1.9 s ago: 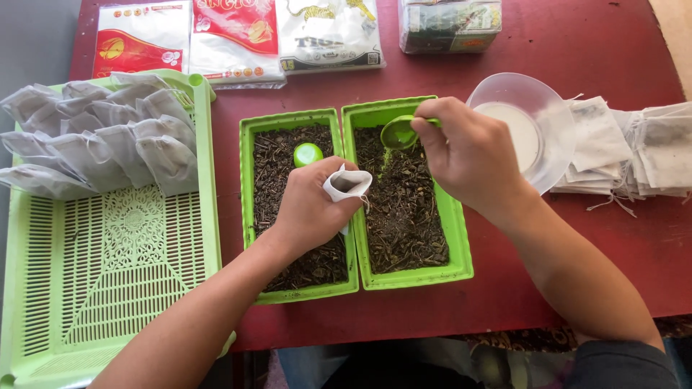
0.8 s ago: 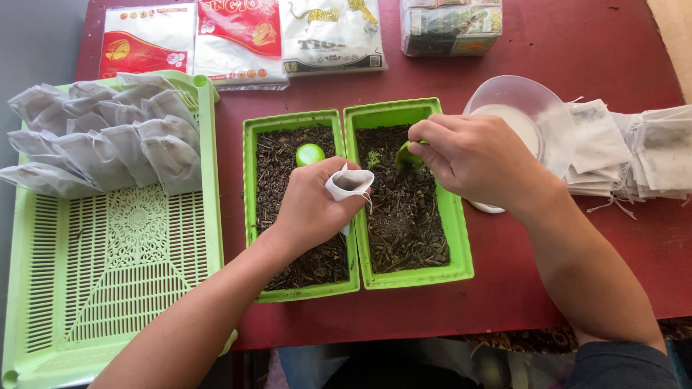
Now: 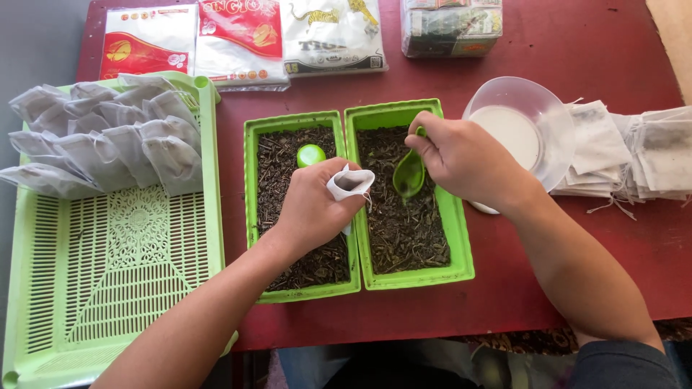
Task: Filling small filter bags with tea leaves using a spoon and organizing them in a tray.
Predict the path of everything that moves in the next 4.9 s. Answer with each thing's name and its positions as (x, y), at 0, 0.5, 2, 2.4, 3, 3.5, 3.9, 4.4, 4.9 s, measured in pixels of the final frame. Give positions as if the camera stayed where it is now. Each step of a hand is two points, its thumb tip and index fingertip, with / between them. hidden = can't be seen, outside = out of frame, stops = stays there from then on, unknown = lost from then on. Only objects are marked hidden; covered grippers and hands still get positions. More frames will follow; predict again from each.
green plastic spoon: (410, 170) (399, 187) (405, 126) (396, 153) (387, 186) (411, 167) (419, 171) (421, 170) (421, 177)
right hand: (411, 141)/(416, 142) (399, 158)/(400, 162) (414, 122)/(415, 119) (401, 133)/(401, 140) (388, 159)/(392, 171) (419, 126)/(417, 146) (427, 112)/(428, 130) (430, 107)/(429, 122) (426, 119)/(427, 134)

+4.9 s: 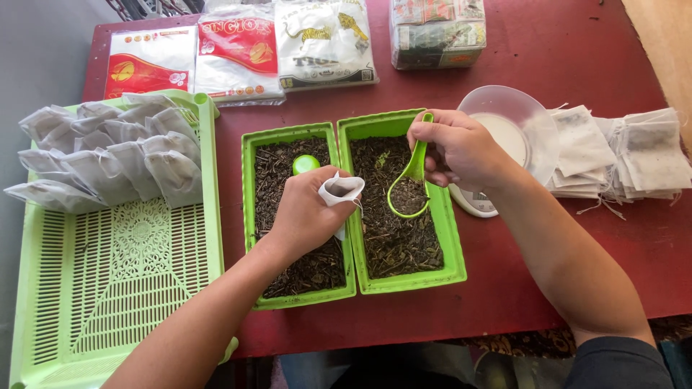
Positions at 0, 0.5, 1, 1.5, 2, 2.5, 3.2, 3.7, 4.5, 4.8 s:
green plastic spoon: (411, 183) (408, 186) (402, 186) (394, 170) (380, 199) (396, 184) (405, 191) (390, 167) (372, 156) (371, 150)
left hand: (354, 199)/(355, 189) (354, 198)/(355, 189) (353, 199)/(354, 189) (354, 199)/(355, 190) (353, 199)/(356, 189) (354, 199)/(355, 189) (355, 204)/(356, 189) (362, 211)/(362, 183) (370, 197)/(361, 169) (367, 194)/(348, 160)
right hand: (413, 128)/(415, 141) (409, 128)/(414, 143) (405, 131)/(408, 145) (411, 121)/(408, 141) (374, 172)/(388, 183) (402, 140)/(404, 159) (409, 138)/(409, 150) (423, 112)/(416, 132) (387, 113)/(384, 138) (383, 120)/(380, 134)

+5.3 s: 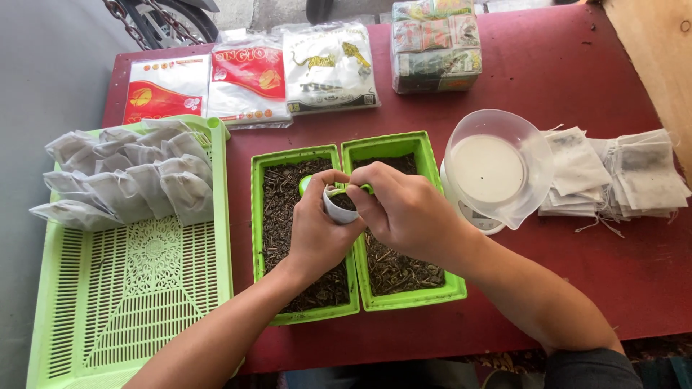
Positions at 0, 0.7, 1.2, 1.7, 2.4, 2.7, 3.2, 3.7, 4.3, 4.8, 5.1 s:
green plastic spoon: (346, 194) (318, 191) (340, 174) (388, 193) (366, 214) stops
white drawstring filter bag: (339, 209) (325, 200) (326, 199) (333, 201) (331, 200) (328, 203) (335, 208) (342, 206) (339, 211) (342, 201) (341, 199)
left hand: (357, 219)/(347, 182) (355, 204)/(335, 172) (357, 203)/(339, 181) (362, 203)/(346, 192) (360, 201)/(338, 174) (354, 201)/(333, 171) (359, 206)/(336, 175) (351, 205)/(347, 178) (353, 201)/(338, 173) (348, 195)/(326, 200) (349, 203)/(342, 194)
right hand: (350, 189)/(347, 188) (363, 223)/(354, 208) (387, 182)/(382, 171) (407, 167)/(414, 171) (352, 210)/(346, 190) (349, 213)/(364, 214) (363, 206)/(372, 216) (359, 229)/(364, 217) (357, 206)/(359, 202) (362, 204)/(363, 203) (361, 207)/(363, 206)

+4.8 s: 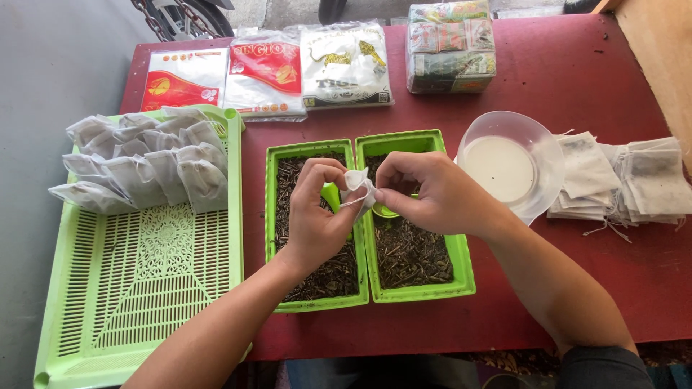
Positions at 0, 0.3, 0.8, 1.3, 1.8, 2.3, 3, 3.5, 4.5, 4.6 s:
white drawstring filter bag: (359, 192) (358, 190) (367, 193) (375, 197) (383, 200) (378, 202) (369, 184) (367, 183) (472, 147) (502, 128)
left hand: (364, 187)/(342, 191) (367, 194)/(358, 186) (366, 191)/(368, 196) (361, 188)/(371, 196) (336, 180)/(348, 197) (391, 220)/(389, 202) (381, 194)/(378, 198) (358, 174)/(374, 193) (481, 171)/(472, 164) (509, 152)/(498, 147)
right hand: (378, 196)/(380, 194) (378, 199)/(379, 198) (373, 206)/(376, 206) (362, 205)/(353, 174) (374, 193)/(375, 195) (379, 175)/(375, 172) (377, 195)/(382, 192) (373, 186)/(378, 183) (479, 174)/(482, 158) (510, 154)/(514, 138)

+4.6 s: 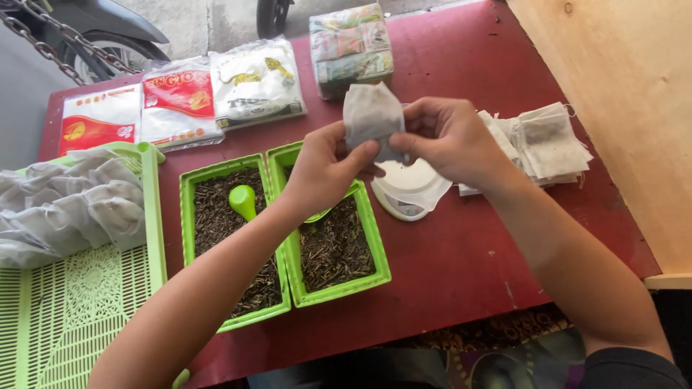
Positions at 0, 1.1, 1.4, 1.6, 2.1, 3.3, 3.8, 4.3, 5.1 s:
white drawstring filter bag: (373, 121) (404, 144) (405, 143) (403, 144) stops
left hand: (380, 142)/(377, 139) (396, 154)/(391, 124) (391, 151)/(391, 115) (389, 148)/(392, 108) (361, 170)/(378, 156) (300, 207)/(314, 196) (301, 208)/(316, 199) stops
right hand: (387, 143)/(391, 127) (425, 145)/(430, 144) (422, 144)/(428, 144) (420, 144)/(425, 141) (353, 198)/(351, 186) (291, 244)/(299, 220) (300, 245)/(306, 225) (305, 244)/(305, 223) (300, 230)/(314, 230)

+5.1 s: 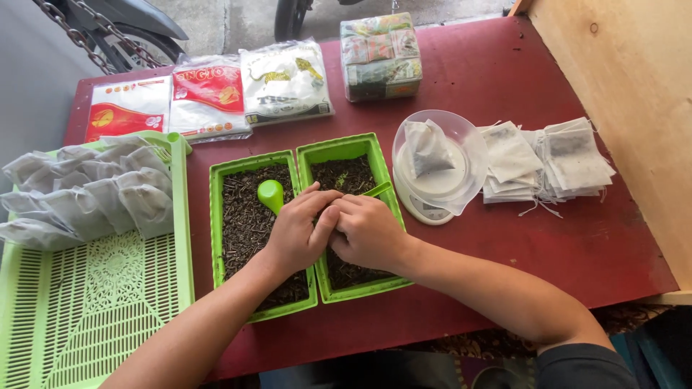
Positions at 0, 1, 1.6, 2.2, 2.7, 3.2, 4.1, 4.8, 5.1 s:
white drawstring filter bag: (427, 148) (427, 148) (423, 151) (428, 143) (331, 166) (292, 194) (297, 198) (310, 189) (301, 200)
left hand: (338, 206)/(344, 195) (401, 125)/(407, 116) (412, 132)/(417, 121) (421, 128)/(416, 120) (329, 148)/(325, 152) (277, 171)/(277, 183) (277, 182)/(277, 196) (254, 162)/(260, 169) (296, 199)/(299, 180)
right hand: (328, 226)/(341, 227) (406, 133)/(404, 126) (432, 132)/(432, 120) (444, 118)/(434, 119) (353, 162)/(352, 143) (289, 185)/(291, 182) (287, 193)/(300, 195) (301, 179)/(307, 182) (293, 190)/(292, 187)

